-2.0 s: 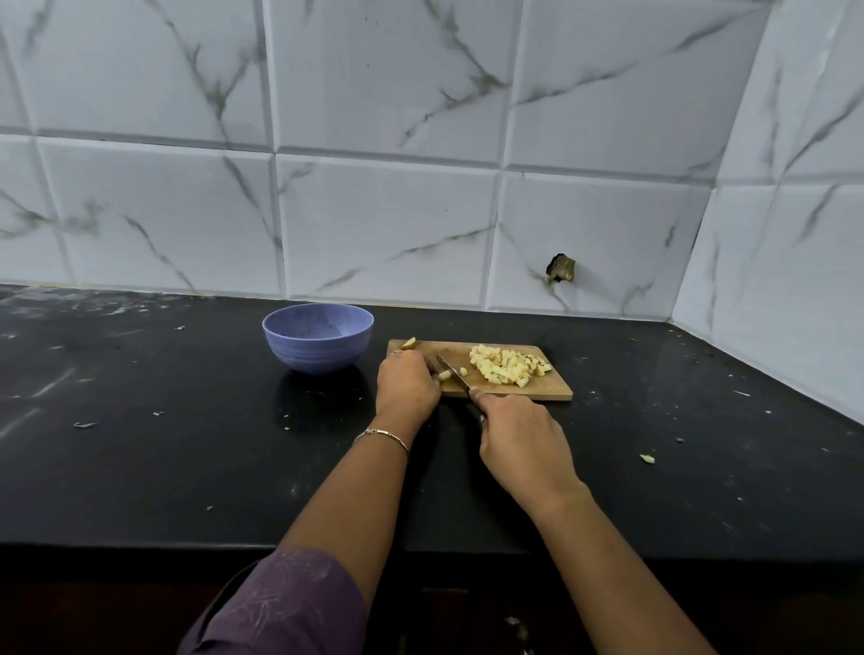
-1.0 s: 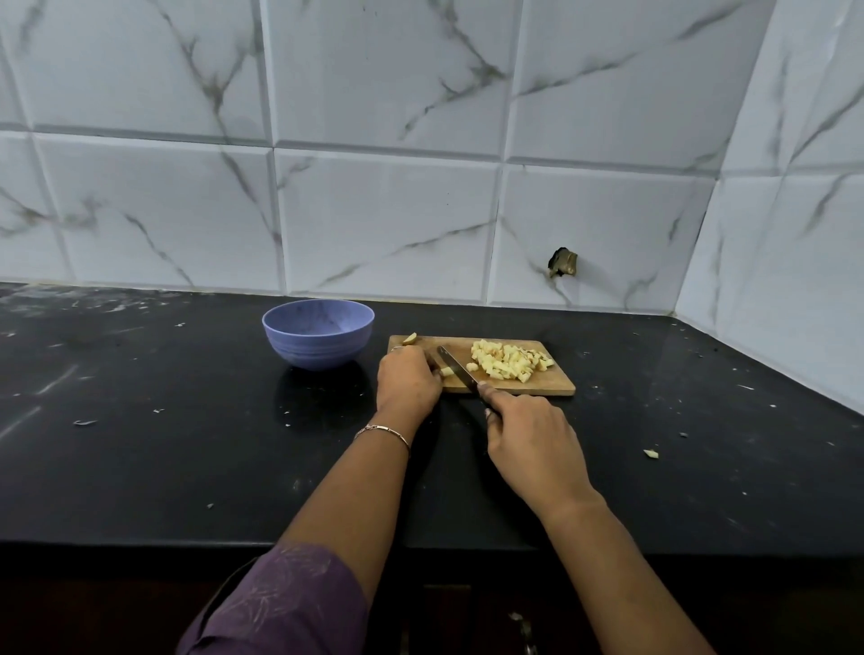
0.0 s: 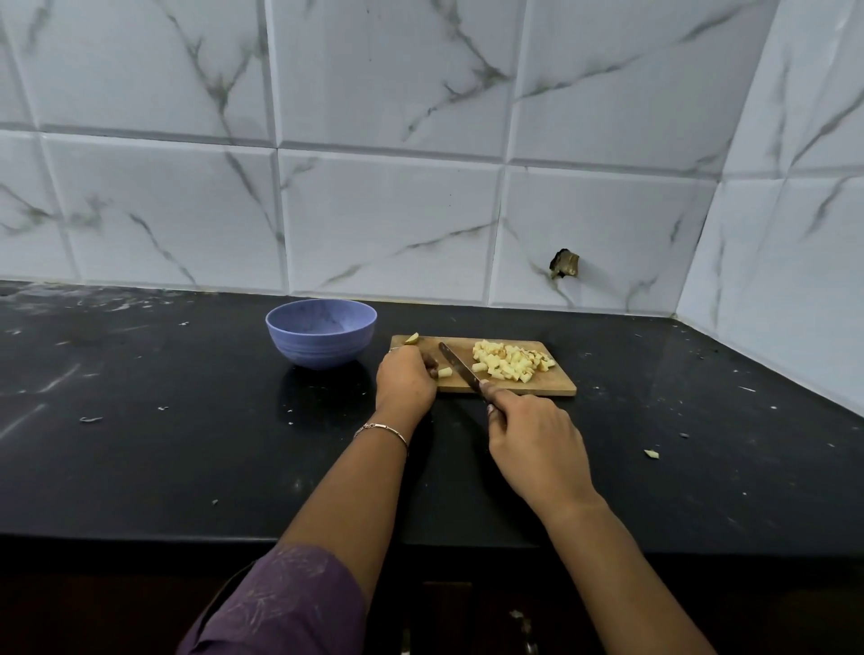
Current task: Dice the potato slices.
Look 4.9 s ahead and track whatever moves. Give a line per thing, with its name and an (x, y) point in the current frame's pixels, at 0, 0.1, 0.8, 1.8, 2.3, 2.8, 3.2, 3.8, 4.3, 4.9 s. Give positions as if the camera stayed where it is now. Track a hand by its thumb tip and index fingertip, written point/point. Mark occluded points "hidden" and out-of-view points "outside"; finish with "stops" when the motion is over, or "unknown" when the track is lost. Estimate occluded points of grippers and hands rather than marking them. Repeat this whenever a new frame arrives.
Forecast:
kitchen knife: (468, 377) (466, 376) (460, 382) (450, 383) (476, 377) (482, 369) (465, 338) (441, 317) (444, 307) (449, 321)
potato slice: (412, 339) (412, 339) (412, 339) (412, 339) (412, 339) (412, 339) (412, 339) (412, 339) (423, 346) (438, 355)
left hand: (425, 365)/(427, 366) (426, 365)/(427, 364) (436, 368)/(429, 367) (403, 363)/(413, 348) (411, 367)/(421, 356) (404, 372)/(423, 356) (408, 364)/(408, 340) (408, 352)/(408, 334) (408, 333)/(411, 333) (425, 352)/(432, 349)
right hand: (490, 393)/(483, 359) (487, 393)/(479, 361) (482, 404)/(469, 364) (477, 405)/(464, 367) (503, 401)/(487, 364) (507, 395)/(497, 356) (482, 365)/(481, 325) (456, 339)/(457, 304) (458, 328)/(462, 295) (461, 341)/(465, 308)

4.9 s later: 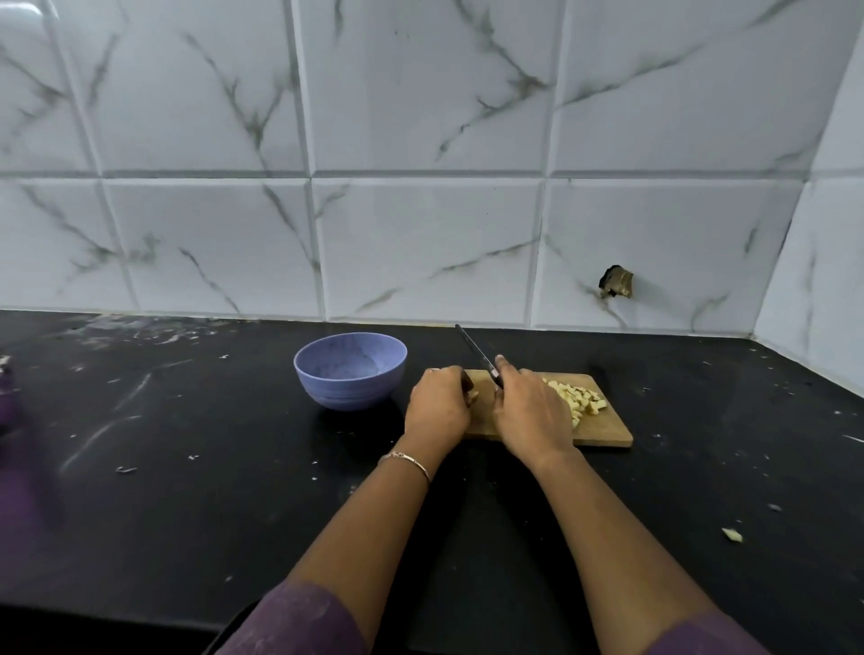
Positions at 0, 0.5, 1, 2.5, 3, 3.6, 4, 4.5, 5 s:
kitchen knife: (483, 359) (485, 377) (498, 410) (495, 435) (496, 428) (500, 436) (494, 436) (490, 435) (520, 432)
potato slice: (473, 394) (481, 413) stops
left hand: (458, 393)/(465, 389) (462, 411)/(470, 398) (470, 410)/(469, 404) stops
right hand: (497, 382)/(501, 344) (502, 399)/(497, 370) (519, 430)/(509, 393) (514, 457)/(506, 436) (516, 460)/(509, 415) (517, 464)/(518, 442) (510, 469)/(504, 453) (511, 473)/(503, 455) (537, 466)/(534, 439)

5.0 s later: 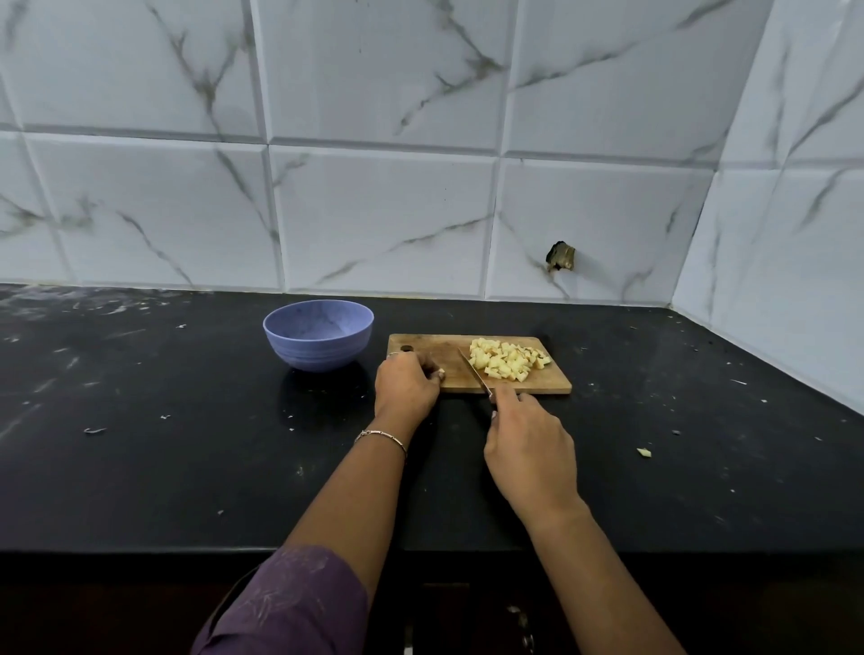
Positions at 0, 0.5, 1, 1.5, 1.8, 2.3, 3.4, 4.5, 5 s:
kitchen knife: (479, 380) (458, 381) (451, 381) (450, 381) (445, 383) (480, 367) (458, 367) (467, 371) (447, 373)
left hand: (434, 367)/(431, 363) (428, 371)/(425, 366) (428, 369)/(427, 367) (430, 369)/(426, 366) (428, 369)/(427, 369) (440, 364)/(431, 367) (438, 362)/(433, 366) (440, 361)/(436, 363) (408, 346)/(404, 337)
right hand: (494, 407)/(492, 385) (479, 408)/(473, 375) (472, 410)/(466, 370) (468, 410)/(459, 371) (465, 411)/(453, 374) (502, 373)/(493, 359) (480, 394)/(472, 355) (492, 401)/(478, 359) (477, 397)/(464, 363)

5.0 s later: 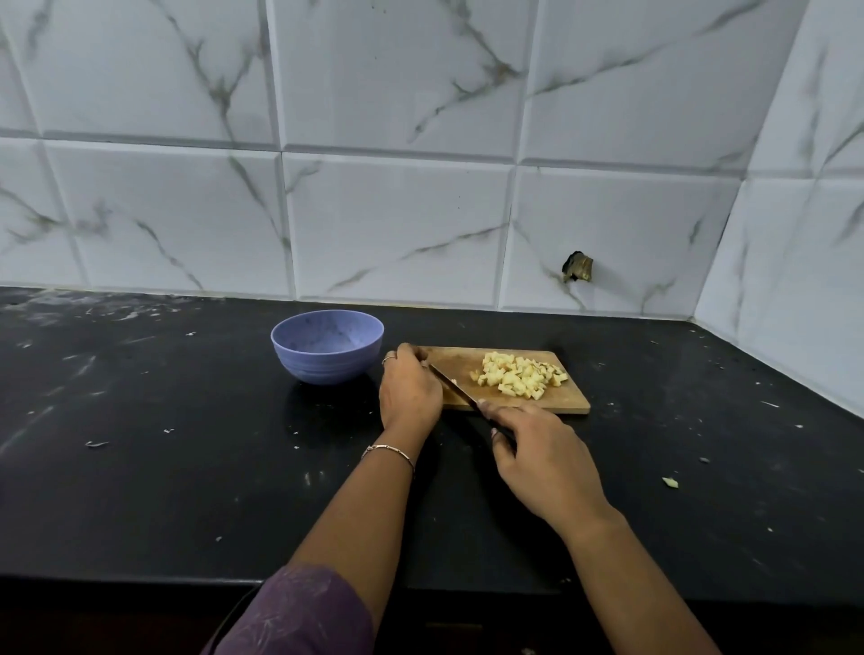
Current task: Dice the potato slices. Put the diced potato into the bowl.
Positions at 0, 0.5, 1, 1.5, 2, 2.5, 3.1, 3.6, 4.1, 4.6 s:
kitchen knife: (459, 392) (492, 386) (538, 360) (577, 378) (561, 382) (540, 380) (562, 383) (552, 382) (544, 370) (592, 364)
left hand: (418, 360)/(415, 350) (431, 372)/(431, 361) (457, 383)/(448, 368) (463, 383)/(453, 376) (464, 384)/(456, 378) (464, 383)/(454, 378) (465, 384)/(450, 378) (465, 386)/(450, 380) (462, 386)/(450, 375) (470, 388)/(470, 381)
right hand: (491, 418)/(477, 381) (513, 409)/(505, 373) (557, 390)/(555, 362) (595, 404)/(592, 375) (575, 407)/(573, 374) (561, 406)/(551, 371) (578, 408)/(575, 375) (571, 404)/(563, 374) (568, 402)/(561, 363) (603, 406)/(614, 371)

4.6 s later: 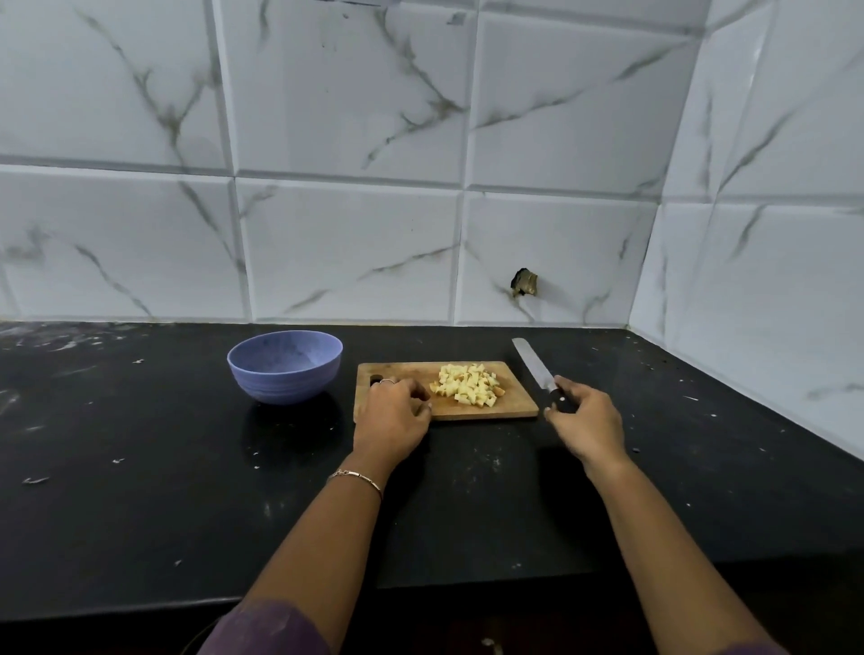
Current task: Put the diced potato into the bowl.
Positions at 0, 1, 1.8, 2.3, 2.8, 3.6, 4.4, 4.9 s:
kitchen knife: (539, 370) (533, 388) stops
handful of diced potato: (467, 385) (467, 385) (463, 378) (456, 377) (454, 382) (457, 387) (455, 365) (440, 311)
left hand: (427, 399)/(426, 392) (447, 414)/(435, 393) (427, 390)/(418, 371) (425, 376)/(432, 365) (430, 358)/(429, 360) (442, 342)/(453, 359) (436, 330)/(450, 346) (413, 290)/(435, 295)
right hand: (548, 407)/(557, 375) (550, 406)/(552, 392) (446, 402)/(480, 347) (438, 398)/(456, 352) (444, 396)/(444, 371) (445, 398)/(435, 373) (441, 360)/(440, 364) (425, 303)/(413, 302)

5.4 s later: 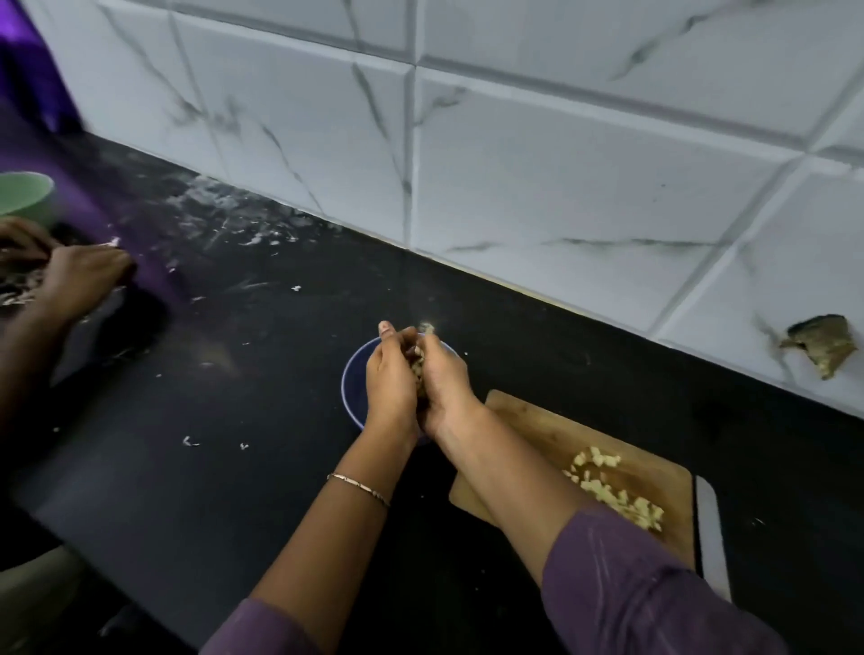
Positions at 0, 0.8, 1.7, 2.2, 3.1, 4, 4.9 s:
blue bowl: (400, 388) (443, 402) stops
handful of diced potato: (416, 365) (444, 406) (453, 428) stops
handful of diced potato: (614, 492) (614, 492) (614, 492) (614, 492) (590, 494) (619, 457) (443, 382)
left hand: (386, 324)/(426, 333) (417, 354)/(448, 368) (452, 336)/(483, 352) (571, 450)/(584, 420) (551, 450)/(575, 428) (558, 435)/(581, 412) (394, 325)/(445, 345)
right hand: (413, 338)/(401, 347) (447, 357)/(431, 376) (526, 323)/(459, 351) (601, 516)/(632, 467) (559, 494)/(563, 459) (599, 433)/(594, 457) (444, 339)/(421, 358)

